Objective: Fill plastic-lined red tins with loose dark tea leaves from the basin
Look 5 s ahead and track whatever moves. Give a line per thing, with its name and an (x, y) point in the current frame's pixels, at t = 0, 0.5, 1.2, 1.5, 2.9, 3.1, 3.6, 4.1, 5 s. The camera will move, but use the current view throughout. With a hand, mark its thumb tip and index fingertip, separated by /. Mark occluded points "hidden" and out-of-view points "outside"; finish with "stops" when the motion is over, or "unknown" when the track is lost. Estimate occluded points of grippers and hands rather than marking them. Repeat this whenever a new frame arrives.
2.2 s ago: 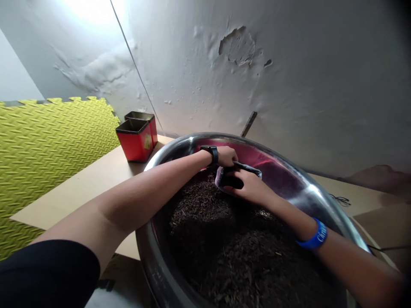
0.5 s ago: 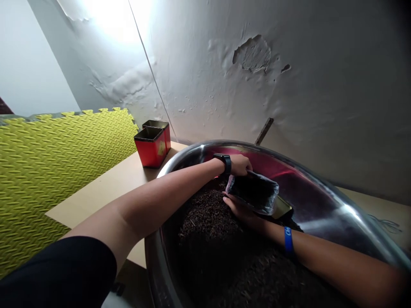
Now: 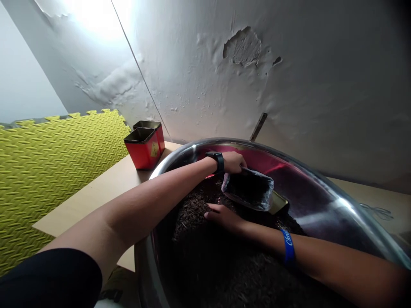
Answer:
red square tea tin: (247, 192) (246, 192) (246, 194) (245, 193) (243, 188) (242, 187) (242, 186) (238, 192) (237, 195)
clear plastic liner bag: (248, 188) (248, 189) (247, 190) (246, 190) (248, 181) (247, 180) (247, 180) (243, 190) (242, 193)
left hand: (244, 172)/(246, 172) (244, 173)/(247, 172) (244, 174)/(246, 172) (243, 174)/(246, 173) (248, 171)/(236, 169) (246, 170)/(233, 169) (246, 171)/(234, 169) (250, 175)/(236, 174) (248, 177)/(234, 176)
right hand: (204, 214)/(206, 204) (201, 221)/(196, 206) (204, 219)/(208, 205) (203, 231)/(205, 207) (228, 247)/(212, 232) (235, 233)/(214, 220) (222, 218)/(224, 216) (245, 177)/(248, 187) (250, 177)/(248, 180)

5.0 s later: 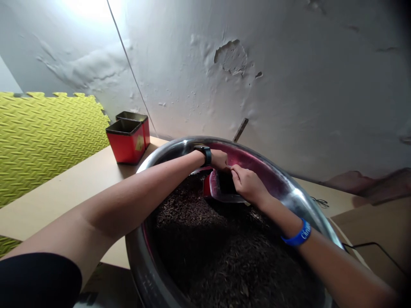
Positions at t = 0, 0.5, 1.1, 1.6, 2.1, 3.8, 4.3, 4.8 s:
clear plastic liner bag: (225, 187) (227, 184) (230, 184) (231, 181) (231, 178) (232, 181) (233, 181) (224, 180)
right hand: (234, 172)/(231, 175) (237, 187)/(222, 186) (246, 185)/(234, 186) (212, 245)/(198, 231) (222, 196)/(221, 198) (193, 267)/(174, 221) (205, 281)/(200, 268) (228, 181)/(227, 178)

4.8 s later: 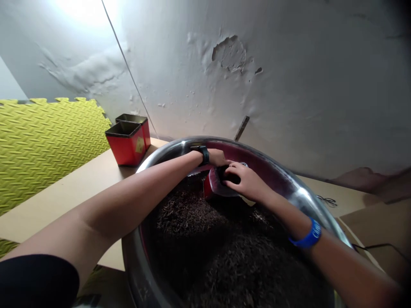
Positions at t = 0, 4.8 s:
right hand: (228, 181)/(227, 178) (248, 182)/(234, 185)

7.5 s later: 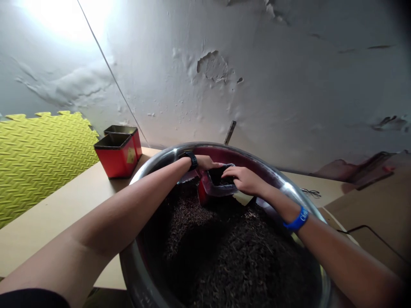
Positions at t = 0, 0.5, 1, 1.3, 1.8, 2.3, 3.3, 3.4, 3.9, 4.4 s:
clear plastic liner bag: (219, 179) (223, 174) (225, 170) (225, 164) (227, 164) (228, 161) (226, 166) stops
left hand: (225, 166)/(213, 174) (218, 158)/(209, 170) (213, 166)/(210, 165) (218, 155)/(215, 154) (210, 158)/(209, 160) (212, 163)/(211, 163) (217, 166)/(221, 168) (218, 166)/(223, 166) (214, 165)/(217, 164) (218, 159)/(220, 158)

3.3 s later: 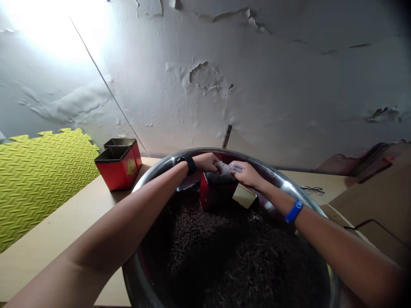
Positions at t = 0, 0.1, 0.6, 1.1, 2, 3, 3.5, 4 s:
black and gold tin lid: (245, 196) (245, 196) (245, 196) (245, 196) (245, 196) (243, 194) (238, 189) (220, 164)
left hand: (215, 171)/(219, 173) (216, 171)/(221, 171) (212, 170)/(215, 169) (215, 164)/(218, 163) (217, 166)/(221, 163) (222, 168)/(228, 171) (216, 172)/(225, 173) (212, 174)/(216, 175)
right hand: (232, 174)/(229, 172) (231, 173)/(227, 167) (232, 168)/(235, 167) (230, 175)/(226, 173) (223, 174)/(223, 175) (237, 189)/(239, 188) (241, 186)/(242, 185) (227, 172)/(222, 163)

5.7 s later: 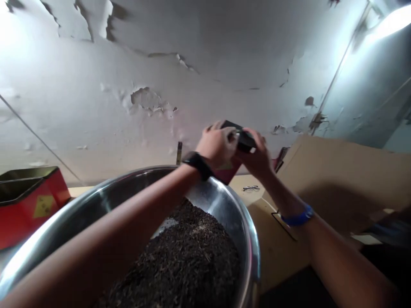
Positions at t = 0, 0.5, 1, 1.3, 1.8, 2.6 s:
red square tea tin: (230, 159) (263, 207) (251, 206) (242, 205) (223, 203) (223, 203)
black and gold tin lid: (239, 136) (264, 188) (254, 189) (248, 189) (234, 190) (234, 190)
red square tea tin: (22, 214) (22, 214) (1, 221) outside (70, 171) (174, 205)
left hand: (230, 137)/(232, 131) (268, 208)/(266, 200) (33, 188)/(38, 190) outside outside (158, 194)/(166, 191)

